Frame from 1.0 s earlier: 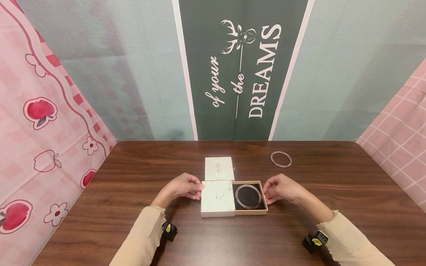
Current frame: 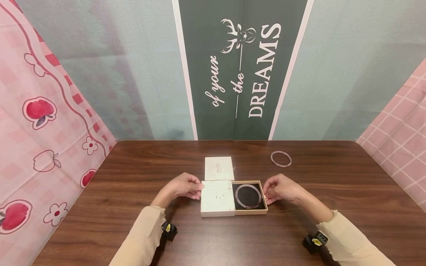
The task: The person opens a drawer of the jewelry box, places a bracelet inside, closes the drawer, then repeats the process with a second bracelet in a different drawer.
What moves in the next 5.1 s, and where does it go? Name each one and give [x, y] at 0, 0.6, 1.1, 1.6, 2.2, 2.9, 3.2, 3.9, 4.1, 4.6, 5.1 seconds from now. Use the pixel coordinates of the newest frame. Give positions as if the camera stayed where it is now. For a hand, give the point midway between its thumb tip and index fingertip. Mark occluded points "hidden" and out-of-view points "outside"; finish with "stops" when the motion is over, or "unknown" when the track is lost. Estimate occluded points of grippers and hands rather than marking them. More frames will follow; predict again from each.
right hand: [272, 198] [272, 198] [271, 199] [271, 199] [271, 199] [270, 198] [269, 198] [265, 197] stops

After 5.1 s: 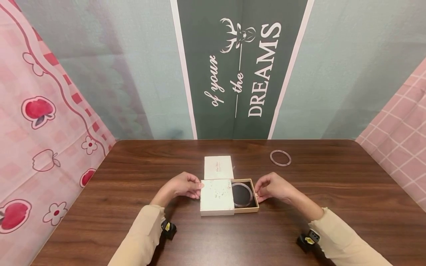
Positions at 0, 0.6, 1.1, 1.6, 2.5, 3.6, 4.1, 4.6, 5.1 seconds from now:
tan drawer of floral jewelry box: [244, 196] [243, 195] [242, 195] [241, 197] [239, 196] [237, 197] stops
right hand: [262, 197] [262, 197] [260, 197] [258, 197] [255, 197] [249, 197] [247, 197] [245, 198] [243, 197]

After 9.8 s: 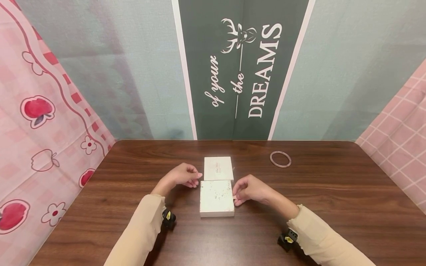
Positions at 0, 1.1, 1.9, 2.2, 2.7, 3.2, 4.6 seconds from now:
right hand: [240, 200] [240, 200] [243, 180] [244, 173] [240, 168] [239, 167] [238, 171]

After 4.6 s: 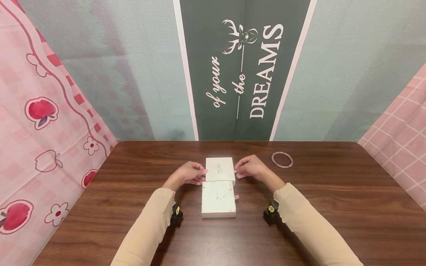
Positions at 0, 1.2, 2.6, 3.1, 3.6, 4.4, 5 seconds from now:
tan drawer of cream jewelry box: hidden [235, 171] [240, 171] [241, 171] [242, 170] stops
right hand: [240, 172] [244, 171] [252, 171] [254, 172] [257, 172] [260, 172] [262, 171]

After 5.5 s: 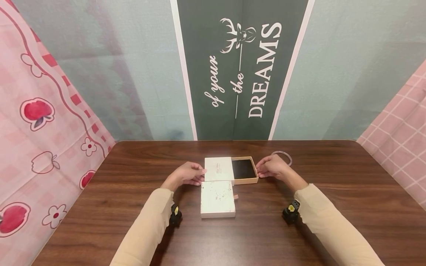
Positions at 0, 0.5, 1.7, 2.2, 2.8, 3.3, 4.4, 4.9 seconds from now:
right hand: [263, 170] [263, 170] [266, 171] [267, 171] [267, 171] [268, 165] [289, 153] [297, 157]

